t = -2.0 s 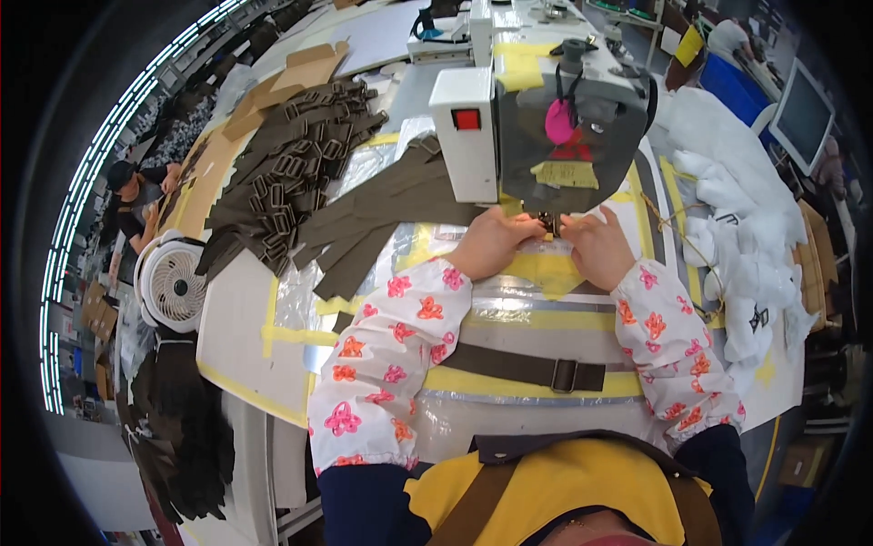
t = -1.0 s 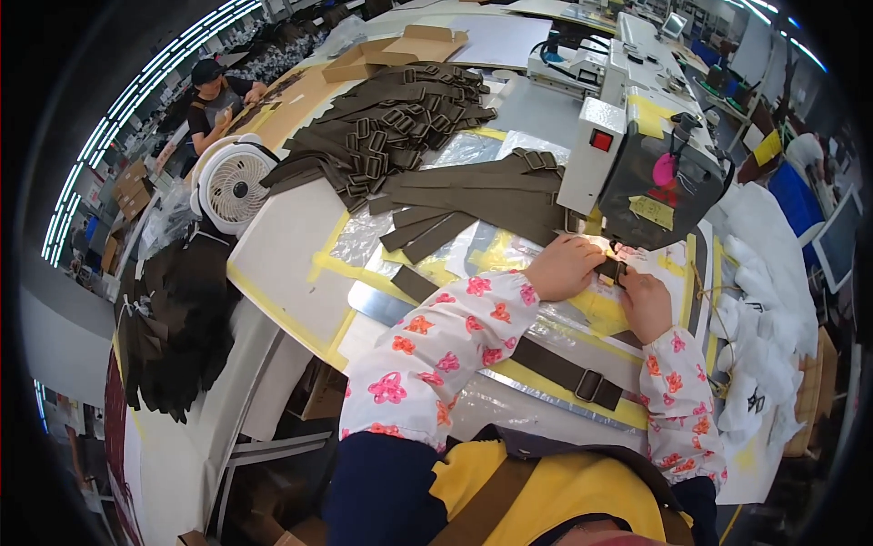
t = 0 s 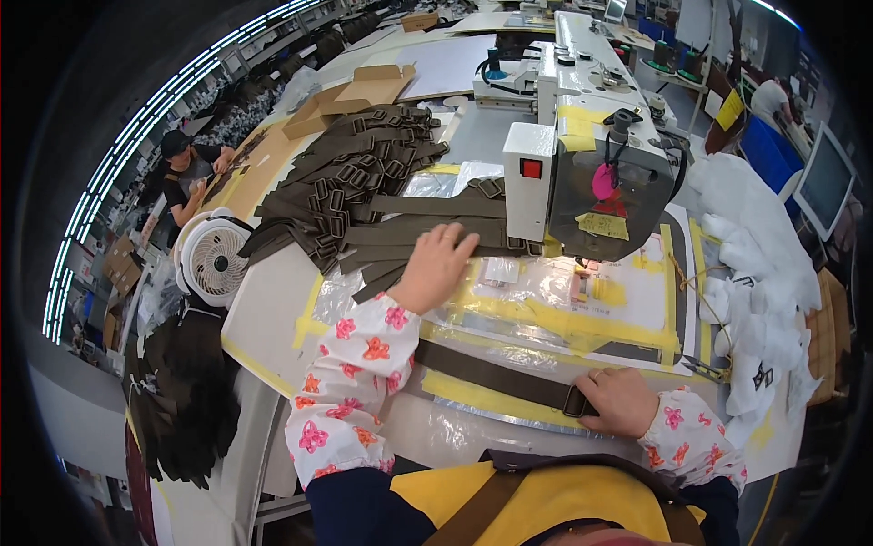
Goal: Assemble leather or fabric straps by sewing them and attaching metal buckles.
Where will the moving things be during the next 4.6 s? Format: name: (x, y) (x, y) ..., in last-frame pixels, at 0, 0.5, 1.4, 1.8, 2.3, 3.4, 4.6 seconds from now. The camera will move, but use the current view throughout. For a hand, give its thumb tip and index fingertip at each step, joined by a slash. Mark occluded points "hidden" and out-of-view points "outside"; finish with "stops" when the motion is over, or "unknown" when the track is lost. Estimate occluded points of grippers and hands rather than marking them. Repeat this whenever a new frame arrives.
olive strap with metal buckle: (491, 375) (455, 324) (490, 259) (507, 281) (509, 279) (481, 283) (491, 274)
left hand: (468, 272)/(478, 242) (564, 335)/(561, 329) (568, 279)/(567, 291) (575, 288)/(572, 283) (576, 299)/(580, 292) (575, 304)/(581, 294) (556, 297)/(575, 289)
right hand: (581, 419)/(584, 389) (559, 357)/(560, 329) (580, 299)/(597, 275) (589, 288)/(595, 263) (593, 291)/(598, 268) (596, 300)/(590, 273) (599, 309)/(589, 295)

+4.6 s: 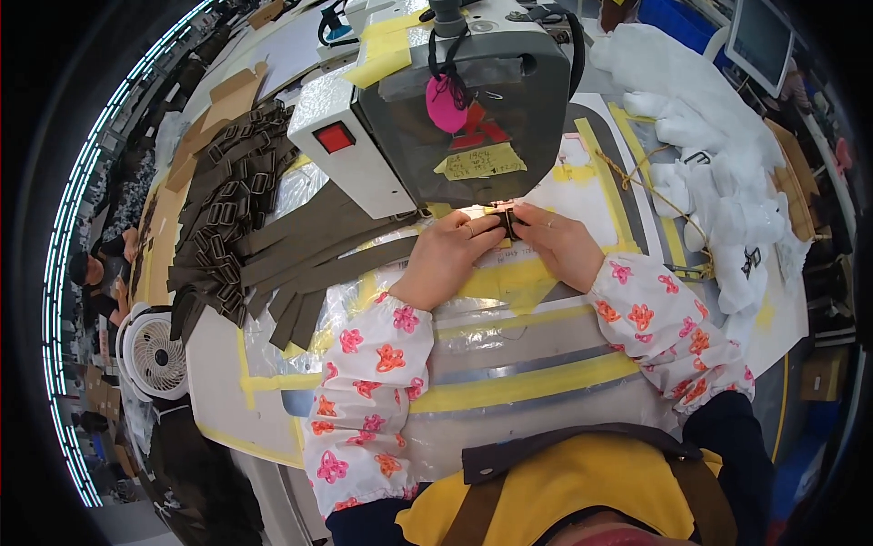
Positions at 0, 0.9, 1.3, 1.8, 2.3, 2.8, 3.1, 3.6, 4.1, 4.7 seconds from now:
olive strap with metal buckle: (396, 253) (386, 247) (384, 243) (383, 228) (384, 223) (390, 236) (388, 239) (378, 239) (374, 225) (371, 235)
left hand: (477, 250)/(496, 233) (480, 242)/(487, 233) (467, 245)/(480, 229) (460, 229)/(479, 212) (478, 226)/(483, 215) (494, 243)/(498, 231) (484, 241)/(486, 235) (479, 240)/(482, 232) (466, 224)/(478, 213) (469, 232)/(475, 212)
right hand: (534, 243)/(516, 231) (533, 238)/(522, 232) (533, 238)/(521, 231) (538, 223)/(523, 217) (547, 220)/(525, 204) (543, 232)/(524, 222) (540, 236)/(523, 226) (536, 234)/(520, 224) (530, 225)/(512, 215) (529, 226)/(520, 215)

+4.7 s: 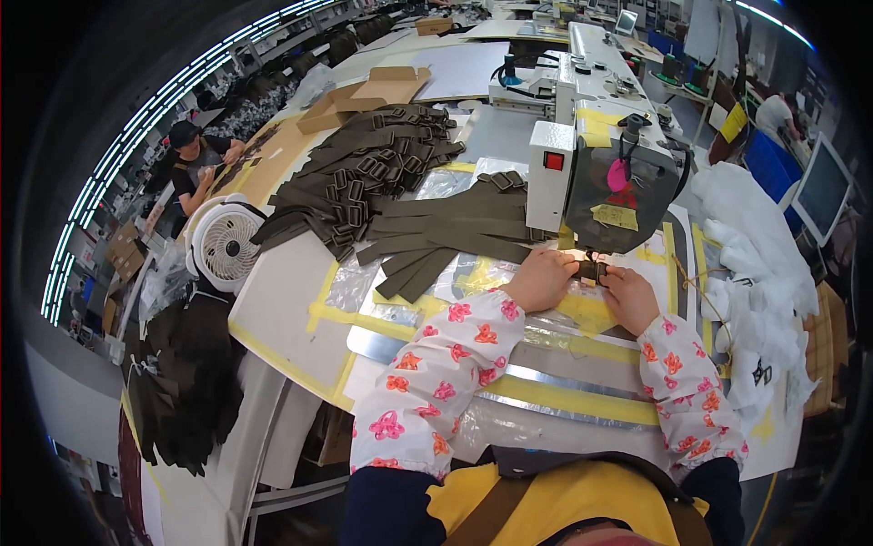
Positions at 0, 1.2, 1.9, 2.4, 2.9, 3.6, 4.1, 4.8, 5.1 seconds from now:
bunch of buckled olive straps: (450, 222) (479, 221) (468, 231) (439, 292) (443, 303) (432, 326) (370, 152) (375, 173) (375, 173)
metal thread snips: hidden (698, 364) (657, 329) (549, 281) (550, 297) (553, 297) (563, 315) (596, 310) (598, 294)
left hand: (565, 278)/(575, 265) (475, 253)/(467, 189) (474, 245)/(455, 223) (441, 312)/(446, 289) (445, 314)/(452, 293) (424, 329)/(440, 300) (321, 154)/(349, 140) (373, 196)/(370, 180) (271, 352)/(270, 349)
right hand: (609, 291)/(605, 280) (707, 379)/(705, 363) (659, 342)/(657, 328) (557, 303)/(548, 274) (542, 304)/(548, 291) (549, 299)/(553, 284) (560, 314)/(562, 296) (584, 309)/(589, 294) (584, 295)/(593, 280)

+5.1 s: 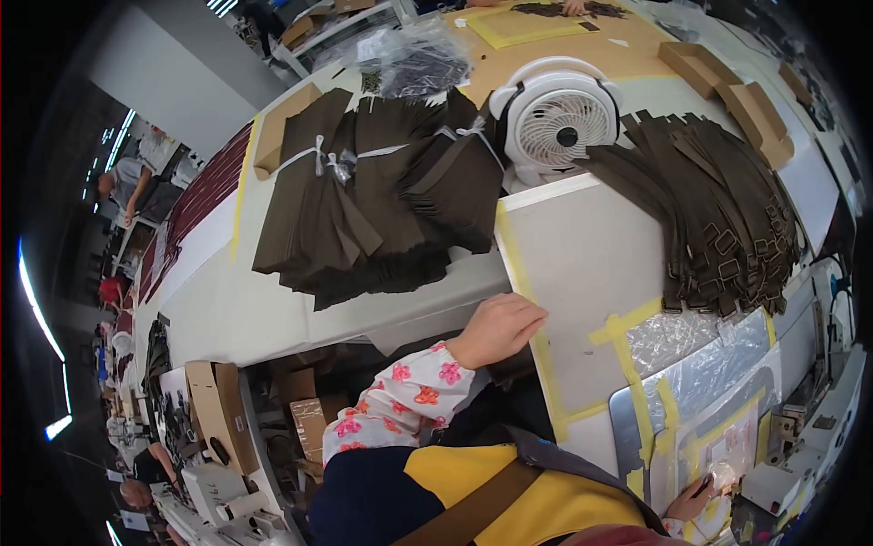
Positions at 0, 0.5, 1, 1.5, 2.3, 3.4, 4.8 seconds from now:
metal thread snips: (703, 486) (702, 487) (683, 498) hidden hidden (735, 539) (735, 539)
tied bundle of olive straps: (311, 191) (323, 193) (312, 189) (559, 293) (638, 471) (628, 479) (612, 488)
left hand: (541, 321)/(542, 315) (315, 161)/(281, 154) (311, 175)/(289, 147) (497, 340)/(541, 271) (672, 453)/(653, 453) (670, 479)/(667, 472) (658, 526)/(658, 519)
right hand: (700, 479)/(711, 474) (700, 484)/(710, 482) (679, 498)/(691, 494) unknown

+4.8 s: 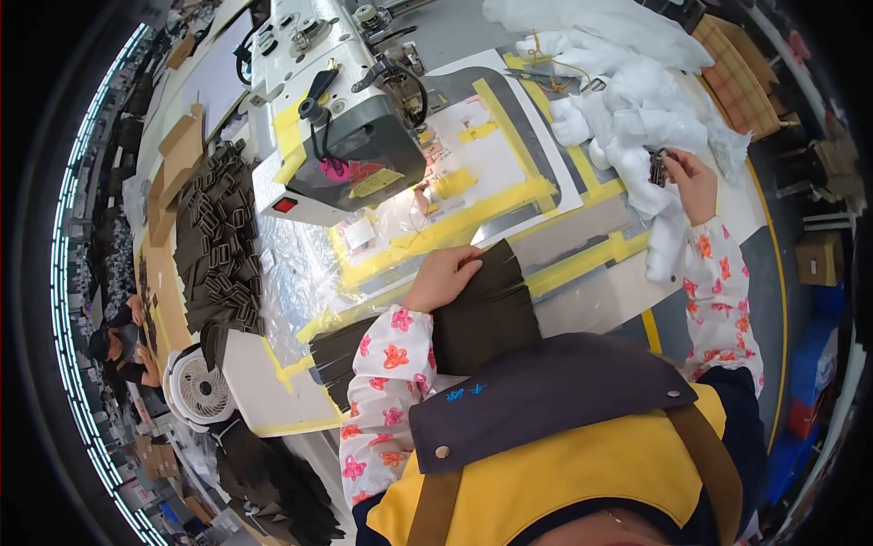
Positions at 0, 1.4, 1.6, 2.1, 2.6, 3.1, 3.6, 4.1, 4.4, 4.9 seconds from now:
olive fabric strap: (480, 254) (419, 274) (430, 268) (470, 236) (436, 238) stops
metal slider buckle: (659, 167) (445, 259) (452, 255) (448, 239) (449, 238) (449, 238) (449, 238) (449, 238) (449, 238) hidden
olive fabric strap: hidden hidden hidden hidden (471, 276) (461, 247) (460, 255) (440, 271) (467, 257) (423, 249)
metal slider buckle: hidden hidden hidden (657, 166) (661, 162) (476, 222) (476, 243) (444, 257) (472, 254) (421, 227)
left hand: (481, 263)/(479, 258) (444, 265)/(436, 266) (457, 262)/(447, 252) (452, 263)/(448, 252) (479, 272)/(477, 268) (453, 242)/(454, 236) (453, 249)/(449, 244) (441, 268)/(434, 268) (461, 267)/(455, 259) (459, 257)/(451, 242)
right hand: (657, 167)/(653, 158) (452, 258)/(458, 258) (462, 247)/(463, 244) (646, 169)/(651, 163) (664, 168)/(660, 157) (490, 214)/(487, 211) (471, 245)/(463, 240) (449, 265)/(456, 262) (481, 248)/(483, 244) (685, 152)/(692, 150)

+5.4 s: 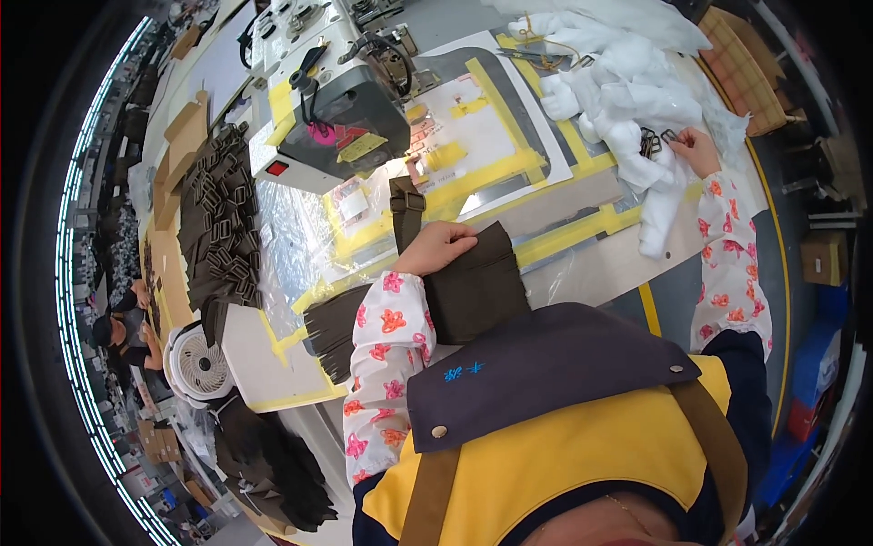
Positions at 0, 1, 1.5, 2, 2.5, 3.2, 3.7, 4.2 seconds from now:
olive fabric strap: (471, 239) (441, 229) (431, 241) (407, 203) (429, 206) stops
metal slider buckle: (671, 138) (458, 218) (438, 230) (407, 205) (437, 207) (437, 207) hidden hidden
olive fabric strap: hidden hidden hidden hidden (469, 241) (449, 227) (464, 230) (461, 241)
metal slider buckle: hidden hidden hidden (645, 136) (642, 136) (464, 194) (464, 228) (453, 234)
left hand: (476, 242)/(472, 239) (443, 224)/(437, 215) (433, 241)/(427, 237) (418, 213)/(412, 203) (472, 244)/(469, 241) (435, 225)/(438, 221) (448, 226)/(453, 222) (443, 245)/(437, 243)
right hand: (671, 140)/(678, 135) (452, 215)/(450, 216) (440, 235)/(445, 233) (587, 140)/(586, 132) (640, 141)/(643, 132) (481, 193)/(477, 185) (463, 220)/(457, 217) (446, 238)/(443, 231)

